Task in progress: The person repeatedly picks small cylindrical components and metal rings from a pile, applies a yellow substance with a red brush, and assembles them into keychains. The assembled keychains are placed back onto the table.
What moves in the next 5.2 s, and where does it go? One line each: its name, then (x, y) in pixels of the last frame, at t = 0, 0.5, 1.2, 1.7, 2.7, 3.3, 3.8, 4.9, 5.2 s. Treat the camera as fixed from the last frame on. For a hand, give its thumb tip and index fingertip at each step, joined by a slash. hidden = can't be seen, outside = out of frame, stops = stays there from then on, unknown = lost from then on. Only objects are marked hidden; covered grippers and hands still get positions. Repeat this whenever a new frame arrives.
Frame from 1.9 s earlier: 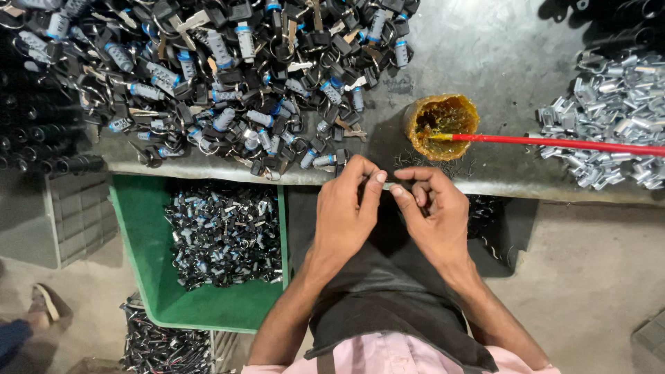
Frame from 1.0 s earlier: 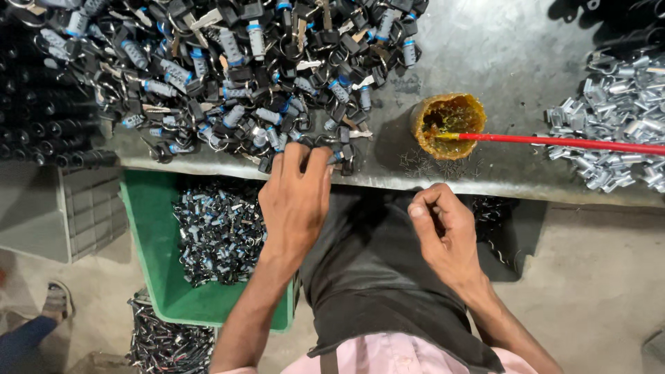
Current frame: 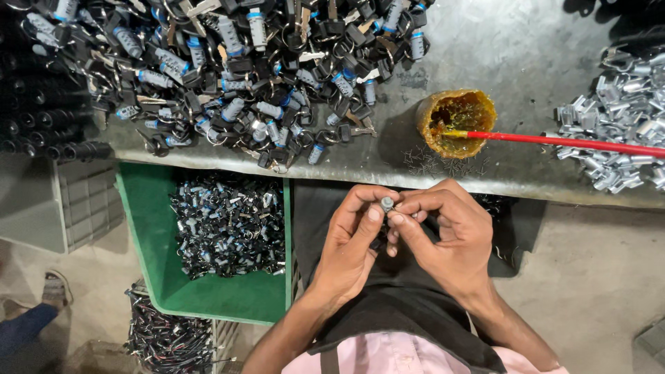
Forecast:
red-handled brush: (553, 141) (553, 141) (572, 168) (560, 159) (560, 159) (560, 159) (560, 159) (570, 158) (569, 159)
grey lock cylinder with keys: (387, 206) (392, 215) (415, 151) hidden hidden hidden hidden hidden hidden
grey lock cylinder with keys: (316, 154) (316, 154) (316, 154) (316, 154) (368, 208) (385, 210) (399, 225) (406, 178) hidden
left hand: (375, 209)/(389, 200) (382, 225)/(396, 203) (393, 162)/(405, 156) (287, 262)/(278, 255) (364, 201)/(393, 204) (376, 216)/(389, 202) (386, 229)/(405, 213) (381, 190)/(403, 178) (256, 245)/(245, 234)
right hand: (398, 217)/(404, 208) (448, 218)/(487, 164) (585, 170)/(578, 167) (427, 212)/(428, 188) (404, 211)/(411, 204) (399, 219)/(406, 210) (421, 232)/(446, 195) (514, 157)/(513, 149) (418, 210)/(416, 184)

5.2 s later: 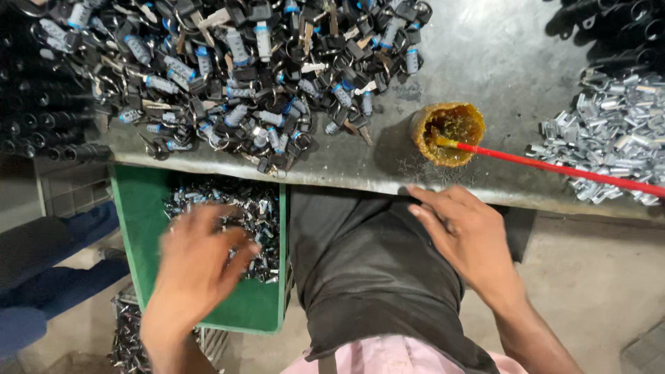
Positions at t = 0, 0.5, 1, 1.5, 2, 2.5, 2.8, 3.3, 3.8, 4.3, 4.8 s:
red-handled brush: (551, 167) (551, 167) (551, 167) (551, 167) (551, 167) (551, 167) (551, 167) (573, 173) (551, 163) (545, 185) (545, 185)
grey lock cylinder with keys: (332, 127) (318, 145) (297, 170) (362, 215) (380, 222) (394, 236) (403, 239) (409, 178) (393, 197) hidden hidden
left hand: (259, 245)/(249, 235) (345, 145)/(333, 135) (284, 161)/(301, 156) (356, 218)/(371, 217) (373, 230)/(383, 210) (384, 245)/(396, 227) (390, 247)/(402, 222) (392, 186)/(402, 177) (372, 208)/(390, 193) (269, 188)/(253, 173) (308, 159)/(305, 136)
right hand: (415, 215)/(414, 190) (382, 199)/(385, 161) (395, 192)/(399, 185) (397, 217)/(403, 213) (392, 235)/(401, 229) (409, 246)/(414, 239) (463, 233)/(504, 176) (580, 162)/(577, 159) (541, 173)/(539, 159) (398, 202)/(396, 175) (401, 204)/(397, 195)

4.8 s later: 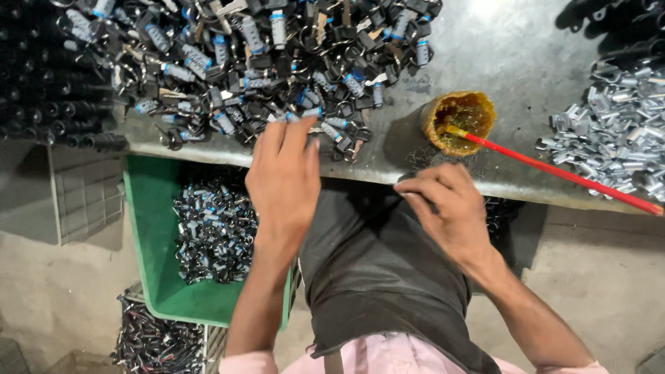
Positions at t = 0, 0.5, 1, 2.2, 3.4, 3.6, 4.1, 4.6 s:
red-handled brush: (553, 169) (553, 169) (553, 169) (570, 137) (564, 141) stops
grey lock cylinder with keys: hidden (291, 149) (395, 202) (426, 148) hidden hidden hidden hidden
grey lock cylinder with keys: (332, 132) (332, 132) (332, 132) (332, 132) (350, 129) (325, 162) (384, 193) (394, 205)
left hand: (314, 147)/(312, 123) (302, 157)/(298, 142) (389, 208)/(398, 197) (406, 159)/(416, 151) (354, 140)/(334, 133) (320, 171)/(338, 155) (379, 204)/(390, 183) (380, 211)/(400, 196)
right hand: (405, 193)/(402, 183) (420, 199)/(430, 195) (406, 212)/(415, 207) (589, 134)/(589, 129) (394, 190)/(403, 155) (392, 195)/(397, 161) (407, 212)/(416, 205) (399, 216)/(413, 205)

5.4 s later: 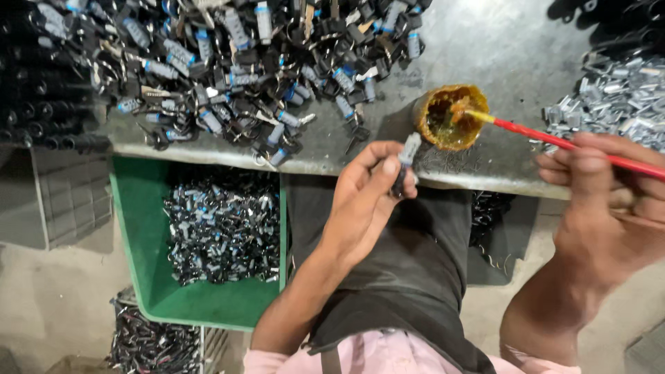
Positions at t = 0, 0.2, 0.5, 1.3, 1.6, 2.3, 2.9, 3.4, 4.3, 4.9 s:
red-handled brush: (566, 144) (555, 164) (548, 153) (546, 164) (546, 164) (546, 164) (546, 164) (546, 164) (561, 160) (543, 143)
grey lock cylinder with keys: (409, 151) (405, 148) (365, 211) hidden hidden hidden hidden hidden hidden hidden
grey lock cylinder with keys: (344, 107) (344, 107) (344, 107) (335, 158) (356, 201) (374, 163) (388, 194) (389, 196) (418, 140) hidden
left hand: (392, 164)/(401, 155) (385, 164)/(398, 154) (355, 208)/(378, 183) (341, 153)/(345, 150) (383, 201)/(380, 199) (386, 157)/(369, 155) (376, 200)/(387, 190) (376, 202)/(394, 191) (394, 153)/(407, 148) (280, 188)/(260, 165)
right hand: (586, 141)/(583, 139) (584, 158)/(571, 163) (508, 160)/(504, 149) (401, 198)/(401, 187) (399, 206)/(403, 194) (400, 181)/(406, 173) (393, 205)/(403, 198) (399, 210)/(407, 201) (574, 155)/(567, 155) (376, 194)/(375, 162)

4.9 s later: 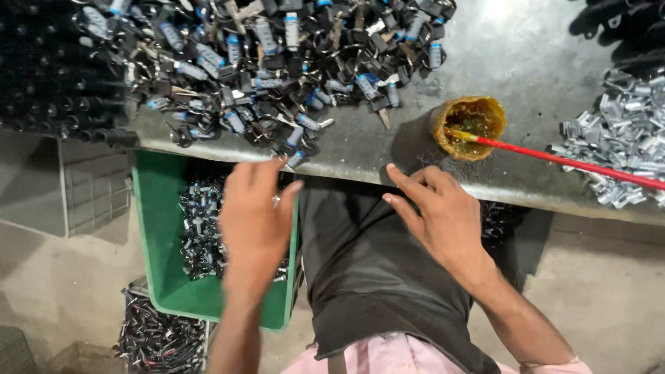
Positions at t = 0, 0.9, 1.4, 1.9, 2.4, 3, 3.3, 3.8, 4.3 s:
red-handled brush: (559, 160) (559, 160) (559, 160) (559, 160) (566, 159) (565, 180) (567, 155) stops
grey lock cylinder with keys: (296, 159) (397, 198) (400, 204) (408, 208) (412, 167) (426, 160) (339, 264) hidden hidden
grey lock cylinder with keys: hidden (321, 130) (321, 130) (321, 130) (321, 130) (321, 130) (321, 130) (344, 137) (344, 187)
left hand: (295, 191)/(278, 167) (394, 206)/(416, 208) (388, 210)/(405, 201) (393, 216)/(411, 198) (396, 178)/(404, 167) (405, 168)/(422, 164) (346, 260)/(348, 238) (339, 150)/(335, 134) (345, 197)/(352, 190)
right hand: (388, 201)/(389, 170) (431, 217)/(442, 212) (410, 217)/(417, 210) (457, 221)/(494, 186) (574, 158)/(573, 154) (595, 180)/(583, 183) (505, 179)/(505, 170) (405, 191)/(407, 158) (401, 197)/(402, 166)

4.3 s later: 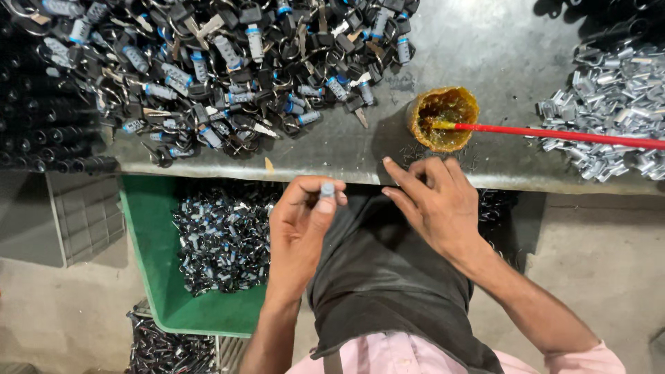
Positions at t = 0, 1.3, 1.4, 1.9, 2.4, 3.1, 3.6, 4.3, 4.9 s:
red-handled brush: (549, 134) (549, 134) (549, 134) (554, 160) (556, 139) stops
grey lock cylinder with keys: (326, 191) (387, 216) (390, 228) (406, 149) hidden hidden hidden hidden hidden
grey lock cylinder with keys: hidden hidden hidden hidden hidden (348, 196) (380, 215) (392, 223) (401, 220)
left hand: (331, 200)/(338, 193) (376, 220)/(394, 210) (380, 226)/(402, 217) (385, 162)/(399, 156) (304, 219)/(299, 205) (349, 197)/(352, 184) (380, 221)/(388, 207) (383, 230)/(388, 211) (390, 226)/(400, 215)
right hand: (389, 194)/(387, 164) (394, 223)/(416, 213) (406, 229)/(441, 201) (566, 148)/(558, 144) (422, 213)/(422, 188) (415, 214)/(419, 206) (423, 218)/(433, 215) (413, 240)/(422, 233) (416, 234)/(422, 224)

